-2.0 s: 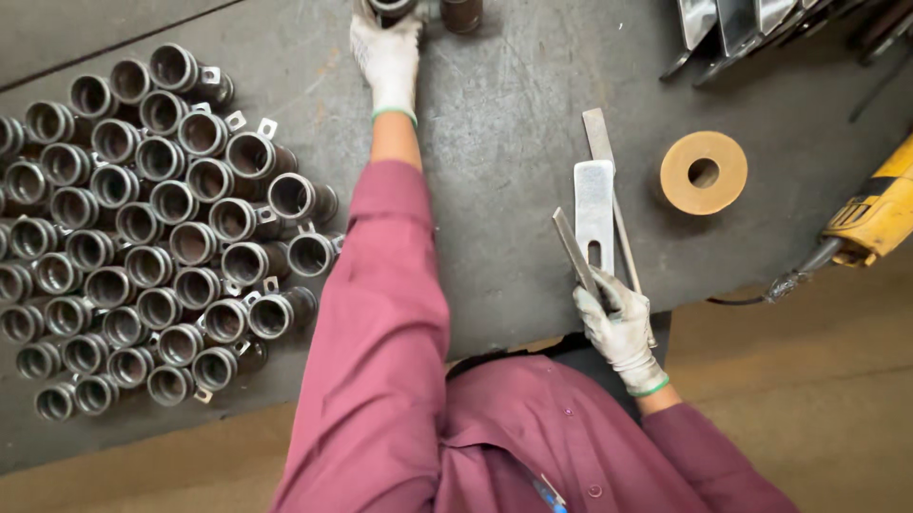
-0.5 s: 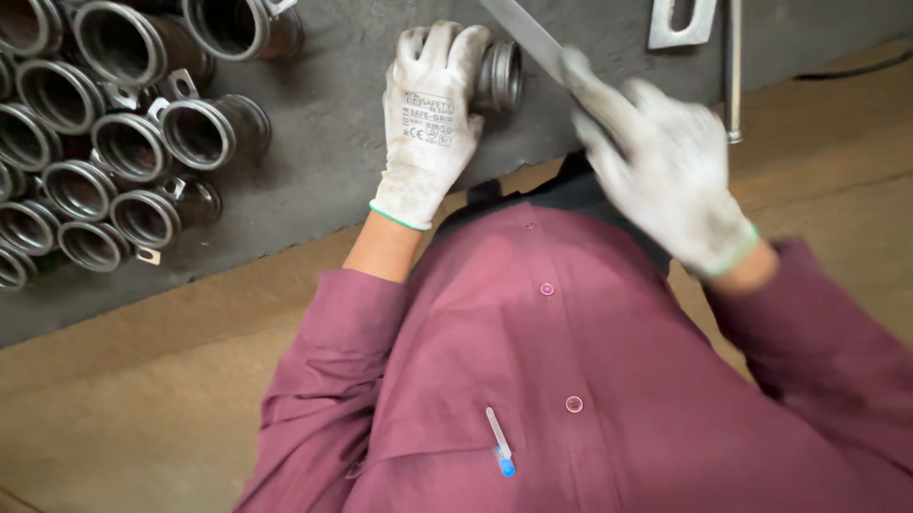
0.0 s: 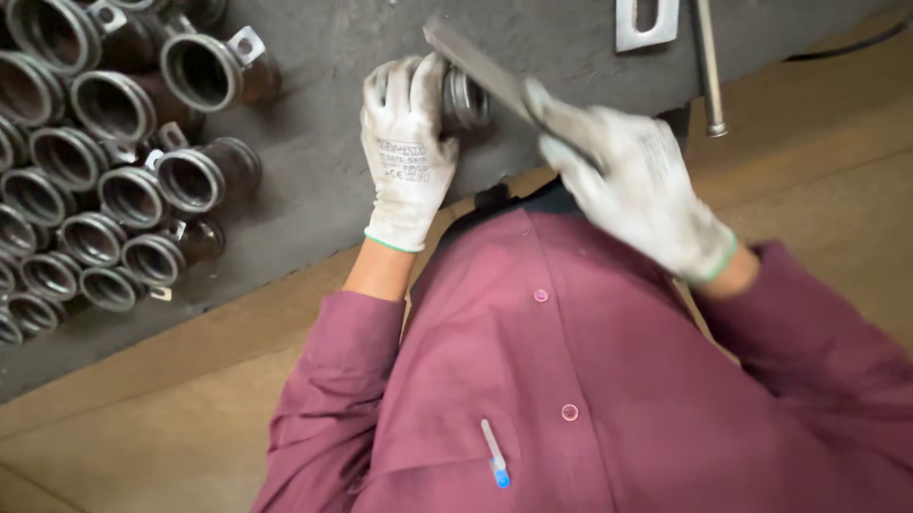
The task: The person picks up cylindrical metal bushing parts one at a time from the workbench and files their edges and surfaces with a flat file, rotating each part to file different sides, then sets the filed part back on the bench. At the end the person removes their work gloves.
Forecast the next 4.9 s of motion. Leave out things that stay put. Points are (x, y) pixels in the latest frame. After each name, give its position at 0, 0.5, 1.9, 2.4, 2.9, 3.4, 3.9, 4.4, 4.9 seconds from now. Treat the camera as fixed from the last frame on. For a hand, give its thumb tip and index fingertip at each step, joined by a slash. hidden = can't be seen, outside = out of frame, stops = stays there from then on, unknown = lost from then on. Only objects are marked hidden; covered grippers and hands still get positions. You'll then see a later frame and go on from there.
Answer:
flat metal file: (502, 88) (505, 104) (455, 56) (444, 62) (593, 127) (608, 94) (412, 211) (508, 156) (361, 84)
cylindrical metal bushing with tab: (448, 97) (448, 111) (461, 96) (460, 80) (401, 125) (372, 220) (451, 183) (416, 177) (331, 220)
left hand: (446, 133)/(442, 53) (441, 136)/(438, 65) (453, 107)/(446, 54) (458, 110)/(437, 53) (430, 166)/(380, 99) (326, 245)/(395, 151) (385, 157)/(444, 142) (372, 160)/(441, 159) (256, 231)/(345, 174)
right hand: (549, 148)/(533, 85) (545, 151)/(524, 91) (529, 111)/(511, 57) (513, 126)/(478, 60) (627, 186)/(602, 124) (633, 148)/(627, 88) (540, 228)/(461, 207) (559, 175)/(498, 152) (480, 216)/(419, 135)

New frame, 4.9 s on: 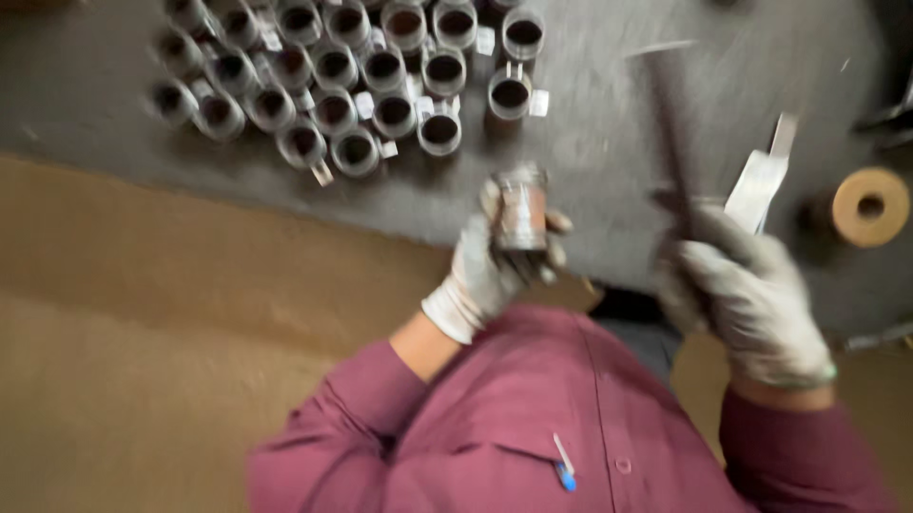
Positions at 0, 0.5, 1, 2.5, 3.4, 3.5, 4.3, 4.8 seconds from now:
flat metal file: (675, 157) (563, 252) (690, 193) (658, 223) (655, 227) (655, 227) (655, 227) (728, 210)
cylindrical metal bushing with tab: (521, 217) (540, 226) (525, 266) (487, 216) (482, 196) (485, 200) (483, 138) (483, 138)
left hand: (478, 187)/(549, 200) (490, 208)/(552, 199) (492, 229)/(577, 215) (441, 205)/(494, 201) (438, 198)/(487, 217) (438, 198)/(488, 211) (522, 195)/(520, 158) unknown
right hand: (689, 250)/(661, 199) (626, 298)/(609, 251) (690, 258)/(706, 221) (662, 264)/(679, 236) (660, 268)/(678, 240) (660, 268)/(678, 240) (662, 270)/(680, 241) (714, 258)/(711, 239)

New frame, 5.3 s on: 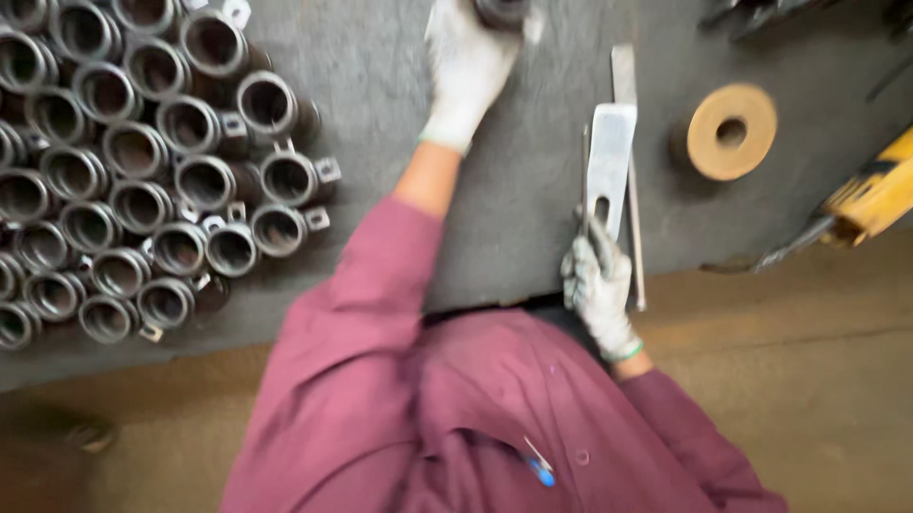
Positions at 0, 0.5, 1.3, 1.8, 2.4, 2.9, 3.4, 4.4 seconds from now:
flat metal file: (585, 185) (580, 216) (488, 296) (494, 289) (491, 264) (425, 278) (464, 239) (526, 226)
cylindrical metal bushing with tab: (502, 11) (430, 254) (440, 249) (445, 246) (443, 245) (458, 239) (460, 240) (444, 247)
left hand: (534, 2)/outside (450, 269)/(416, 230) (446, 270)/(430, 237) (456, 279)/(438, 245) (451, 274)/(436, 227) (452, 270)/(444, 234) (448, 261)/(448, 212) (452, 269)/(439, 219)
right hand: (578, 247)/(578, 207) (577, 239)/(578, 211) (539, 318)/(494, 295) (548, 320)/(516, 290) (526, 298)/(504, 273) (476, 314)/(437, 281) (520, 292)/(489, 257) (540, 262)/(548, 219)

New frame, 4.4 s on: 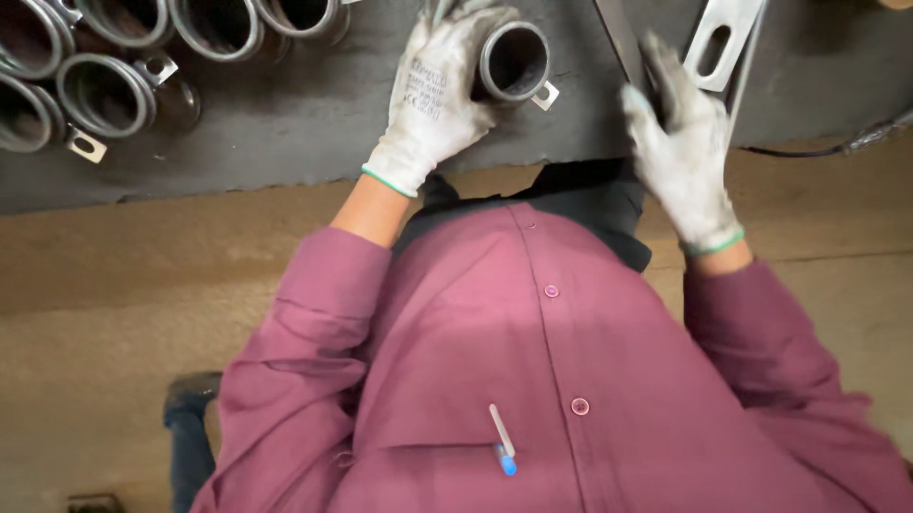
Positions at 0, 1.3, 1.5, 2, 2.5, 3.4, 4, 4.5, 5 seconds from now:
flat metal file: (625, 43) (633, 69) (633, 67) (528, 59) (553, 38) (644, 48) (581, 101) (578, 70) (580, 123)
cylindrical metal bushing with tab: (511, 63) (505, 131) (504, 122) (476, 88) (477, 78) (471, 108) (487, 124) (515, 92) (517, 85)
left hand: (510, 101)/(518, 12) (486, 116)/(523, 90) (484, 97)/(522, 69) (454, 120)/(478, 47) (451, 110)/(477, 22) (411, 60)/(519, 86) (432, 93)/(542, 105) (538, 118)/(493, 47) (540, 103)/(500, 39)
right hand: (633, 94)/(654, 36) (632, 113)/(651, 78) (633, 113)/(650, 75) (569, 136)/(572, 78) (581, 100)/(584, 41) (640, 94)/(665, 55) (569, 184)/(581, 116) (545, 82)/(538, 80) (602, 193)/(601, 140)

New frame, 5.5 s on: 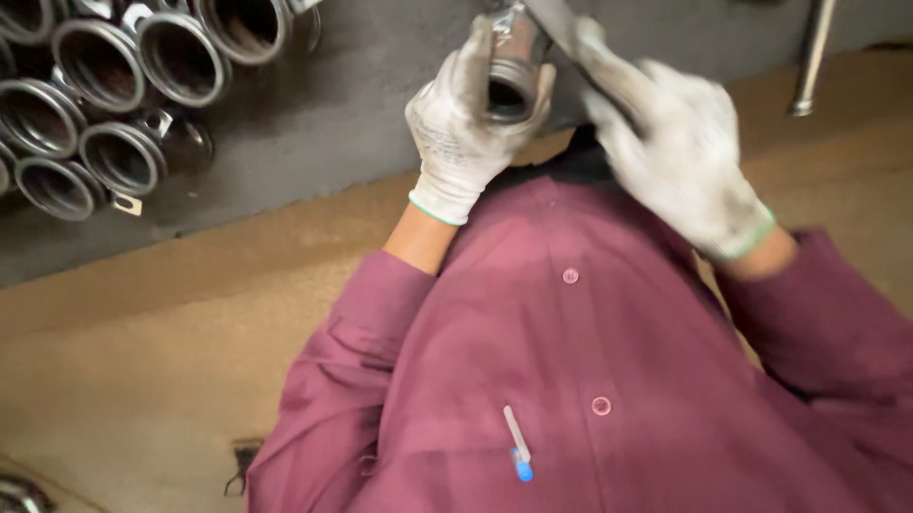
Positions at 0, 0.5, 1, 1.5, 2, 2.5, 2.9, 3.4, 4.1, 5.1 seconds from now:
flat metal file: (571, 40) (582, 33) (561, 28) (584, 129) (588, 121) (596, 126) (604, 126) (514, 68) (581, 117) outside
cylindrical metal bushing with tab: (514, 64) (510, 56) (508, 58) (513, 67) (512, 69) (523, 67) (527, 68) (511, 62) (510, 60) (445, 60)
left hand: (549, 73)/(483, 13) (546, 67)/(475, 5) (546, 70)/(479, 6) (525, 94)/(488, 32) (505, 109)/(485, 36) (507, 121)/(489, 47) (504, 107)/(489, 38) (495, 92)/(470, 42) (491, 80)/(468, 33) (367, 44)/(467, 78)
right hand: (592, 85)/(587, 33) (621, 114)/(620, 62) (589, 94)/(576, 26) (626, 188)/(618, 121) (640, 195)/(627, 133) (625, 173)/(600, 104) (666, 191)/(651, 128) (585, 147)/(572, 85) (632, 187)/(618, 129) (698, 28)/outside

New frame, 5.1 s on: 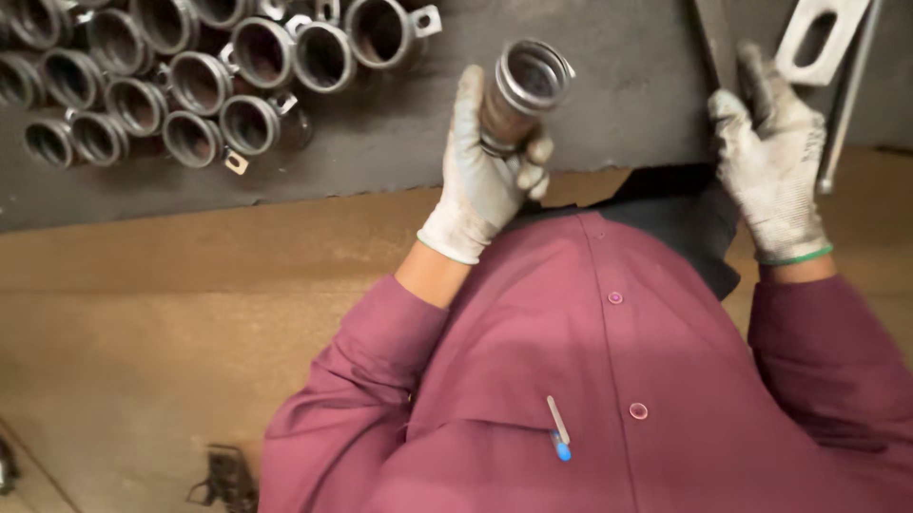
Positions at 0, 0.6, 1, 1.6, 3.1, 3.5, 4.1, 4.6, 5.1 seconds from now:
flat metal file: (718, 50) (699, 17) (698, 12) (700, 10) outside (759, 10) (785, 51) (685, 138) (642, 127)
cylindrical metal bushing with tab: (521, 94) (505, 126) (512, 139) (365, 196) (320, 127) stops
cylindrical metal bushing with tab: hidden hidden hidden hidden hidden outside (585, 81) (586, 95) (589, 102)
left hand: (463, 71)/(535, 111) (456, 91)/(547, 118) (454, 113)/(509, 102) (366, 185)/(401, 110) unknown
right hand: (733, 105)/(746, 51) (707, 89)/(739, 46) (707, 88)/(739, 37) (709, 88)/(740, 43) (742, 80)/(742, 52) (738, 82)/(736, 50) (750, 90)/(753, 69) (706, 202)/(720, 148) (674, 175)/(669, 124)

